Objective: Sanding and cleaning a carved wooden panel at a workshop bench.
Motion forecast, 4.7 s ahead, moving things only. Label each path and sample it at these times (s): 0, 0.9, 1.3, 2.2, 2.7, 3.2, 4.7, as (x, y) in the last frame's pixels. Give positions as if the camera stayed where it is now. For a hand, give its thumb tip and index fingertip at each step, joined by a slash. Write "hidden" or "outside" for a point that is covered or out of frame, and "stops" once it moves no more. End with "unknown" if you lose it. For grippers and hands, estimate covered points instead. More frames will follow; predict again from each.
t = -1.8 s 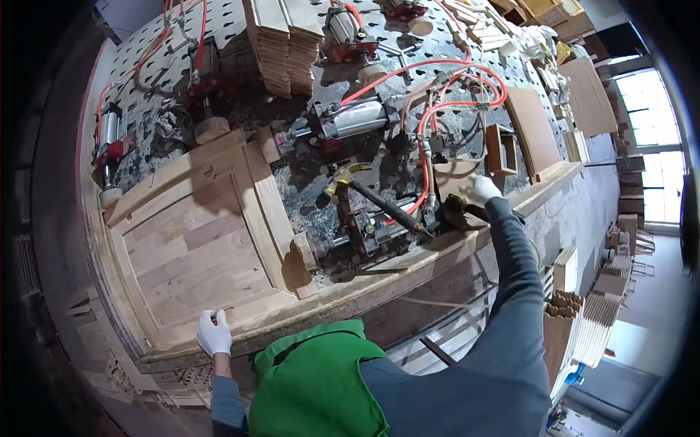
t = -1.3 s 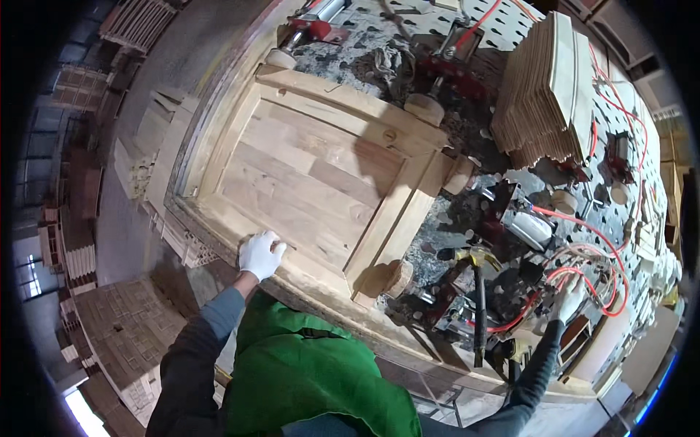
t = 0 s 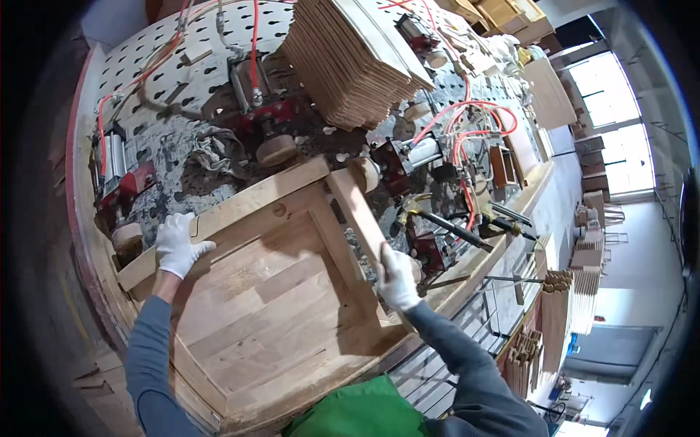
carved wooden door panel: (273, 306) (273, 306) (273, 306) (258, 299) (260, 293) (269, 300) (258, 311)
long wooden strip: (230, 213) (170, 99) stops
short wooden strip: (366, 229) (448, 189) stops
crumpled grey rag: (213, 151) (223, 155) (318, 220) (330, 178) (330, 166) (180, 283) (141, 286)
left hand: (213, 247)/(191, 214) (215, 165)/(206, 149) (264, 258)/(248, 219) (260, 232)/(235, 217) (203, 339)/(178, 334) (204, 309)/(181, 315) (206, 307)/(184, 311)
right hand: (378, 264)/(384, 244) (382, 247)/(376, 218) (319, 216)/(319, 207) (328, 161)/(336, 153) (327, 164)/(334, 154) (192, 262)/(175, 248) (152, 281)/(149, 278)

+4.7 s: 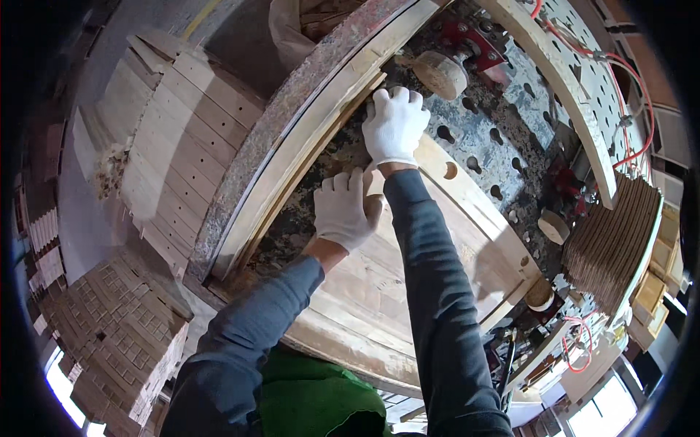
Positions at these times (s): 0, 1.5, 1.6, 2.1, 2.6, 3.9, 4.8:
carved wooden door panel: (396, 257) (423, 262) (419, 263) (402, 257) (400, 257) (398, 263) (411, 260)
crumpled grey rag: (377, 107) (385, 165) (412, 145) (407, 121) (435, 138) (412, 127) (346, 259)
left hand: (376, 197)/(356, 169) (374, 195)/(351, 167) (377, 196)/(351, 168) (384, 197)/(356, 170) (389, 201)/(359, 170) (383, 201)/(359, 166) (379, 304)/(380, 293)
right hand: (375, 114)/(375, 108) (388, 163)/(391, 155) (408, 163)/(416, 147) (405, 145)/(407, 122) (412, 148)/(413, 125) (408, 132)/(415, 123) (348, 262)/(342, 250)

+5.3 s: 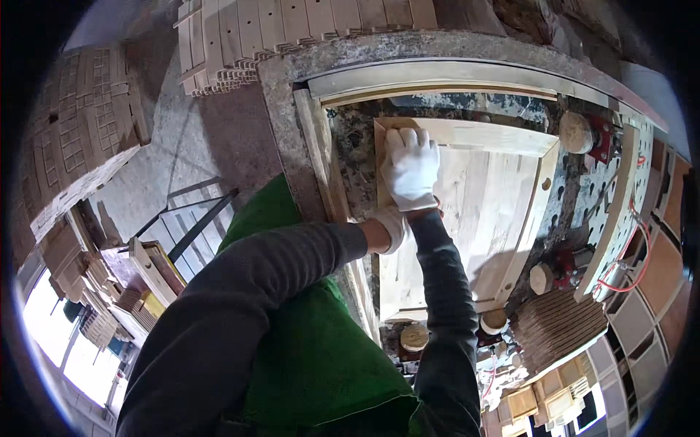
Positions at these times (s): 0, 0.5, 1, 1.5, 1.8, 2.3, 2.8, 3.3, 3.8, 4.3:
crumpled grey rag: (389, 164) (364, 149) (369, 153) (416, 149) (400, 150) (394, 161) (467, 189) (469, 188) (449, 168) (441, 158)
left hand: (396, 237)/(391, 232) (392, 239)/(388, 234) (399, 241)/(398, 234) (413, 232)/(418, 224) (410, 234)/(411, 228) (409, 234)/(410, 221) (411, 234)/(435, 227) (405, 234)/(430, 229) (398, 217)/(396, 211) (396, 237)/(391, 230)
right hand: (392, 151)/(392, 137) (378, 139)/(379, 129) (378, 134)/(375, 122) (410, 126)/(423, 114) (400, 151)/(402, 135) (387, 146)/(388, 136) (485, 182)/(484, 162) (439, 176)/(448, 156) (397, 158)/(396, 139) (391, 149)/(390, 137)

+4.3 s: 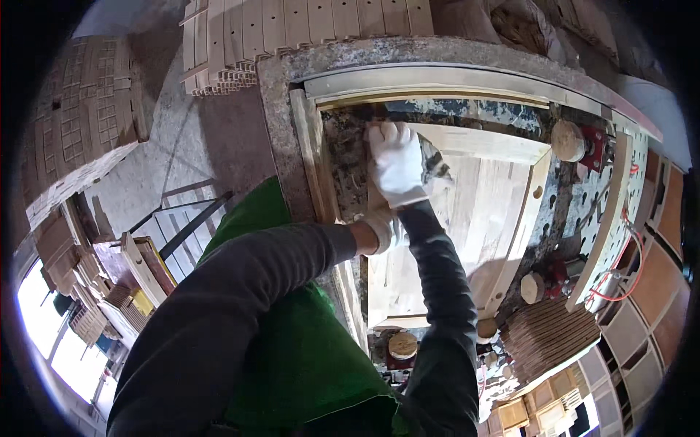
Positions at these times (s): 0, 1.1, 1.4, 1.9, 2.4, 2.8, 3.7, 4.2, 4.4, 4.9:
carved wooden door panel: (454, 224) (445, 216) (443, 224) (449, 222) (448, 209) stops
crumpled grey rag: (432, 164) (418, 167) (414, 308) (402, 340) (491, 281) (405, 313) (373, 318) (371, 315) (385, 310) (380, 324)
left hand: (387, 244)/(382, 237) (390, 242)/(414, 223) (362, 238)/(406, 228) (359, 260)/(385, 261) (360, 259)/(386, 251) (363, 263)/(392, 259) stops
right hand: (383, 154)/(383, 142) (377, 144)/(383, 143) (428, 304)/(428, 297) (425, 345)/(425, 339) (507, 279)/(508, 281) (397, 310)/(411, 314) (363, 319)/(364, 320) (373, 312)/(376, 316) (386, 307)/(388, 312) (380, 323)/(381, 323)

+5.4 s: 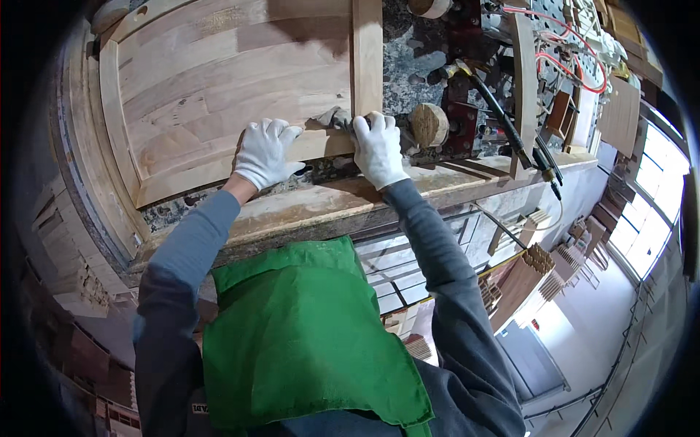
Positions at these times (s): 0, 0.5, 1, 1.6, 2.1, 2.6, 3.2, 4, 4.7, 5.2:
crumpled grey rag: (339, 120) (375, 140) (358, 128) (368, 143) (386, 168) (360, 157) (363, 158) (383, 122) (362, 133) (357, 129)
right hand: (359, 137)/(358, 119) (377, 146)/(389, 143) (368, 137)/(366, 123) (373, 150)/(379, 149) (391, 153)/(394, 154) (364, 131)/(372, 131) (378, 140)/(377, 137) (386, 122)/(400, 107) (364, 145)/(366, 136) (367, 142)/(361, 123)

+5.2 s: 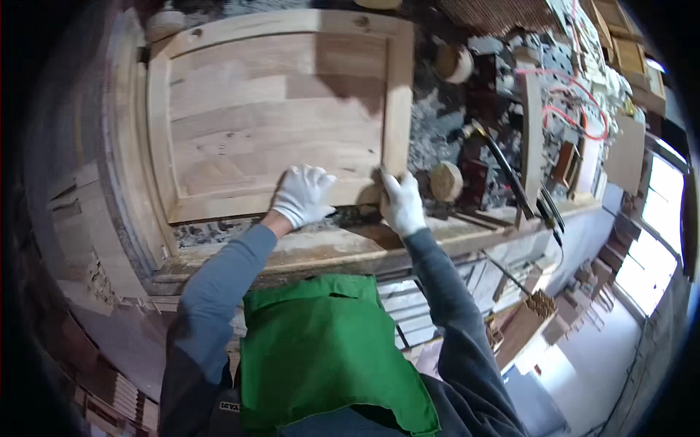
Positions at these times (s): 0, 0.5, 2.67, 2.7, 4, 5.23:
carved wooden door panel: (279, 115) (273, 108) (275, 252) (270, 247) (213, 253) (220, 253)
crumpled grey rag: (383, 180) (402, 196) (414, 275) (411, 276) (110, 162) (120, 148)
left hand: (332, 210)/(330, 181) (339, 209)/(334, 182) (287, 324)/(299, 311) (287, 320)/(298, 306) (221, 254)/(188, 226) (219, 245)/(187, 222)
right hand: (390, 193)/(386, 175) (404, 205)/(405, 197) (408, 267)/(410, 265) (406, 267)/(408, 265) (117, 171)/(113, 160) (103, 143)/(105, 131)

